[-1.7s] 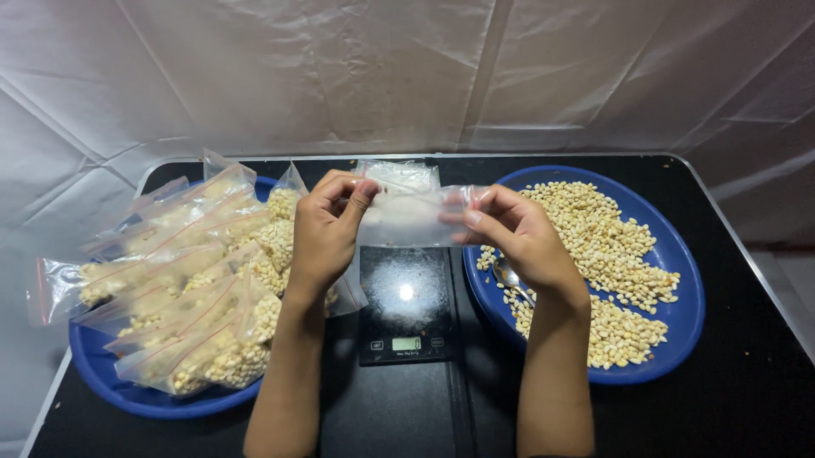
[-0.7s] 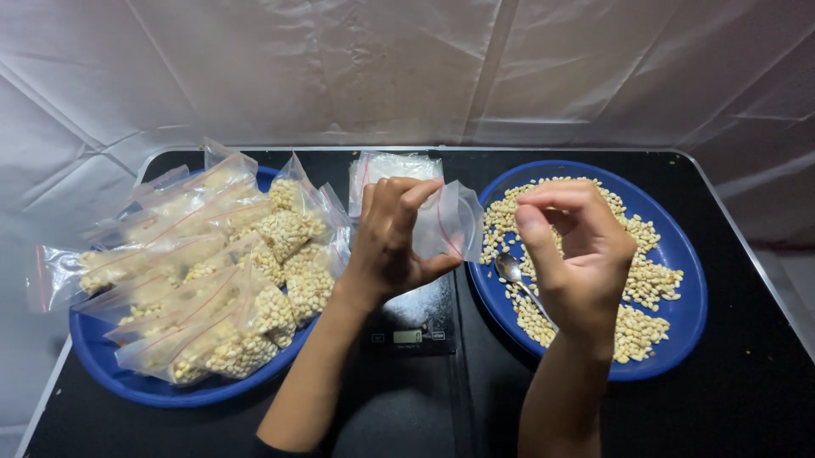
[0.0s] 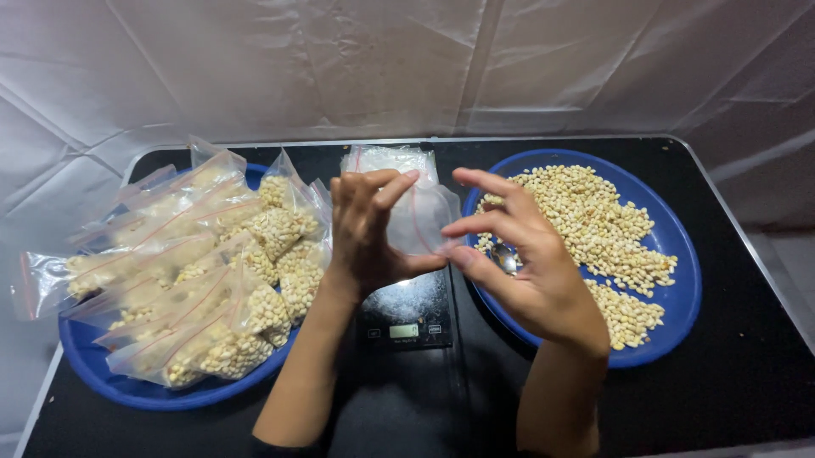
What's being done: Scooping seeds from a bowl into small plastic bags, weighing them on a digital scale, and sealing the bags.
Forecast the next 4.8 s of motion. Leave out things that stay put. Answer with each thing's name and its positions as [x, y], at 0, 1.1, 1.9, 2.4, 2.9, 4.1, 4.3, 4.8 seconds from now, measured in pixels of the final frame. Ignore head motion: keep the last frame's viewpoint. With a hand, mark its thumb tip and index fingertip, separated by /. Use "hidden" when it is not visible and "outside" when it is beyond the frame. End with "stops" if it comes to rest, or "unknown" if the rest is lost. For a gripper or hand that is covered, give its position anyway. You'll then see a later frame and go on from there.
small clear zip bag: [420, 219] [402, 225] [409, 265] [405, 272] [394, 274] [392, 273] [401, 270] [417, 265]
metal spoon: [508, 260] [573, 229] [555, 236] [627, 239] [602, 255] [613, 297] [579, 287] [573, 279]
left hand: [459, 254]/[413, 178] [445, 260]/[395, 183] [447, 294]/[411, 226] [441, 300]/[404, 232] [430, 301]/[389, 233] [429, 298]/[388, 233] [434, 298]/[395, 231] [451, 283]/[415, 230]
right hand: [452, 253]/[443, 238] [590, 242]/[587, 242] [574, 248]/[563, 240] [635, 259]/[624, 249] [621, 288]/[611, 269] [636, 303]/[640, 301] [575, 283]/[578, 281] [578, 278]/[589, 284]

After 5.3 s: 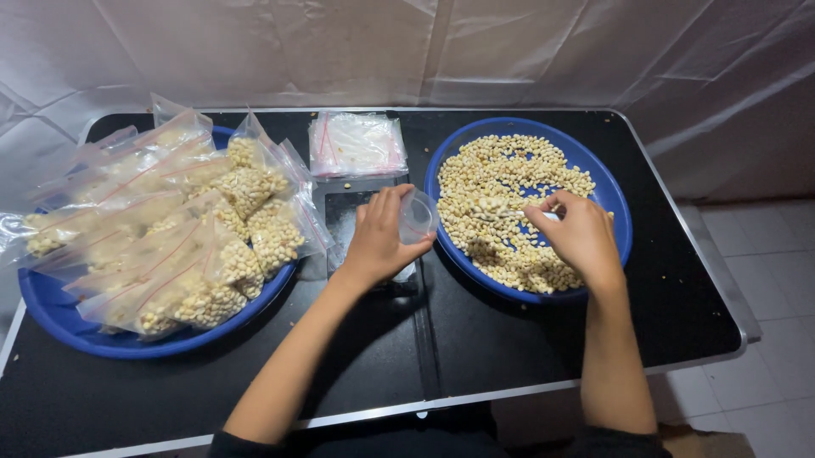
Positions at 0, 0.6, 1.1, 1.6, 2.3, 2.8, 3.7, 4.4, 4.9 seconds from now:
small clear zip bag: [415, 219] [395, 210] [380, 213] [380, 212] [393, 212] [397, 215] [377, 219] [367, 207] [378, 207]
metal spoon: [520, 210] [417, 203] [572, 245] [499, 213] [516, 201] [460, 184] [545, 261] [493, 226] [507, 222]
left hand: [433, 243]/[412, 190] [414, 224]/[386, 186] [400, 223]/[370, 187] [406, 224]/[370, 184] [418, 226]/[386, 185] [421, 231]/[390, 185] [401, 231]/[369, 189] [389, 207]/[362, 184] [405, 222]/[371, 183]
right hand: [524, 210]/[540, 215] [430, 199]/[442, 208] [579, 240]/[596, 251] [490, 208]/[499, 209] [522, 200]/[531, 202] [469, 182]/[475, 182] [555, 255]/[568, 259] [493, 225]/[498, 224] [514, 222]/[520, 220]

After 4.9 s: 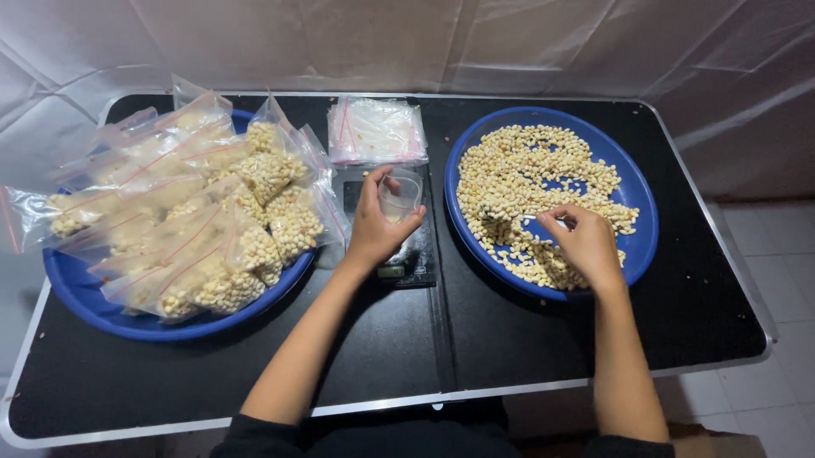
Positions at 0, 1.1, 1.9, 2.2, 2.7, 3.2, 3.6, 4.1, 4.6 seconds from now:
small clear zip bag: [399, 197] [415, 202] [399, 207] [393, 207] [388, 211] [385, 217] stops
metal spoon: [530, 216] [510, 186] [427, 189] [421, 191] [415, 194] [414, 200] [509, 194] [528, 227] [562, 217]
left hand: [426, 214]/[392, 172] [431, 218]/[409, 175] [420, 220]/[394, 175] [418, 222]/[387, 177] [415, 224]/[381, 179] [414, 231]/[378, 181] [378, 223]/[376, 185] [380, 225]/[376, 187] [367, 221]/[376, 184]
right hand: [538, 217]/[543, 214] [517, 184]/[522, 182] [439, 187]/[448, 185] [433, 192]/[442, 184] [425, 191]/[439, 189] [431, 199]/[442, 204] [527, 208]/[533, 206] [551, 241]/[553, 232] [582, 227]/[578, 219]

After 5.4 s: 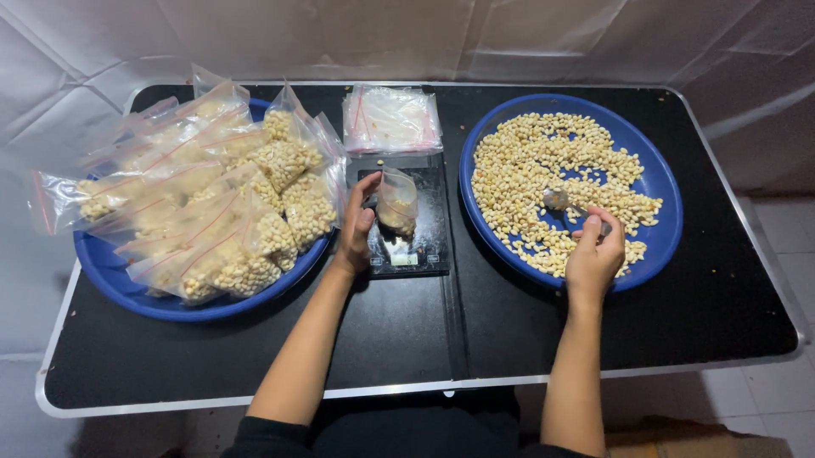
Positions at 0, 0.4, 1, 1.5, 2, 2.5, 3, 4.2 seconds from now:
metal spoon: [576, 209] [575, 208] [567, 212] [576, 215] [585, 212] [524, 186] [446, 191] [557, 177]
left hand: [371, 212]/[380, 173] [381, 213]/[385, 170] [373, 209]/[382, 167] [377, 214]/[380, 161] [382, 211]/[377, 162] [430, 227]/[388, 163] [426, 213]/[389, 165] [380, 215]/[374, 163]
right hand: [597, 219]/[592, 211] [595, 219]/[590, 211] [593, 219]/[587, 211] [613, 221]/[603, 214] [634, 224]/[622, 217] [579, 189]/[563, 181] [480, 199]/[467, 192] [593, 180]/[574, 175]

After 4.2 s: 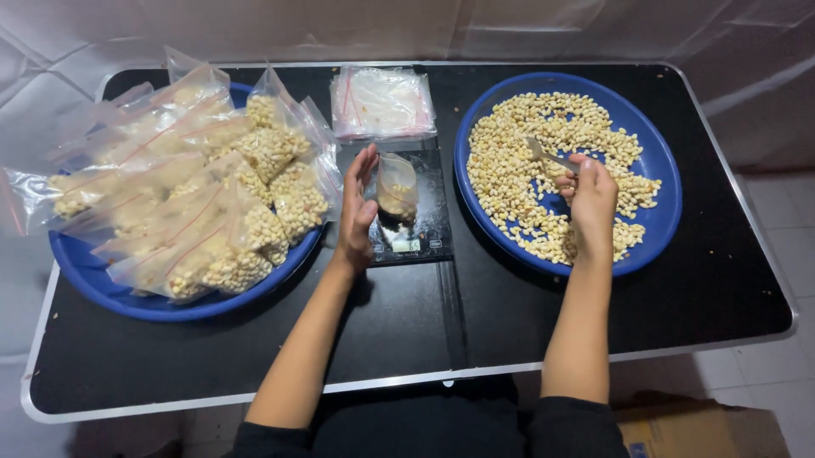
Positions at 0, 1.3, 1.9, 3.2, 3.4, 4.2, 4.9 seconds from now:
metal spoon: [555, 159] [555, 166] [523, 154] [430, 172] [454, 158] [547, 142] [551, 153]
left hand: [373, 205]/[365, 150] [421, 204]/[376, 152] [423, 205]/[378, 154] [403, 211]/[377, 155] [378, 202]/[368, 148] [414, 219]/[382, 153] [418, 210]/[385, 154]
right hand: [593, 162]/[573, 157] [625, 155]/[587, 161] [596, 132]/[556, 147] [463, 175]/[449, 187] [527, 135]/[486, 158] [584, 132]/[563, 137] [613, 133]/[578, 141]

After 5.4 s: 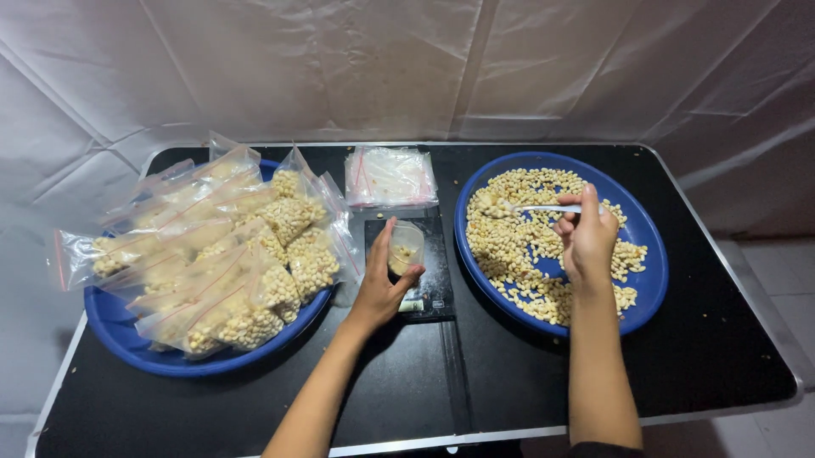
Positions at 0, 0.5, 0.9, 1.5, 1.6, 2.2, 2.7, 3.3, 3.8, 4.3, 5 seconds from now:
metal spoon: [532, 209] [458, 215] [446, 215] [440, 221] [442, 219] [445, 218] [429, 224] [497, 189] [535, 203] [530, 223] [539, 208]
left hand: [425, 270]/[394, 221] [422, 269]/[391, 221] [421, 272]/[389, 221] [390, 265]/[389, 219] stops
right hand: [592, 187]/[561, 198] [503, 174]/[478, 197] [472, 175]/[454, 202] [468, 183]/[450, 210] [472, 182]/[452, 209] [476, 180]/[455, 209] [445, 209]/[442, 230] [538, 161]/[517, 183] [564, 180]/[555, 191] [545, 190]/[541, 209] [576, 166]/[558, 189]

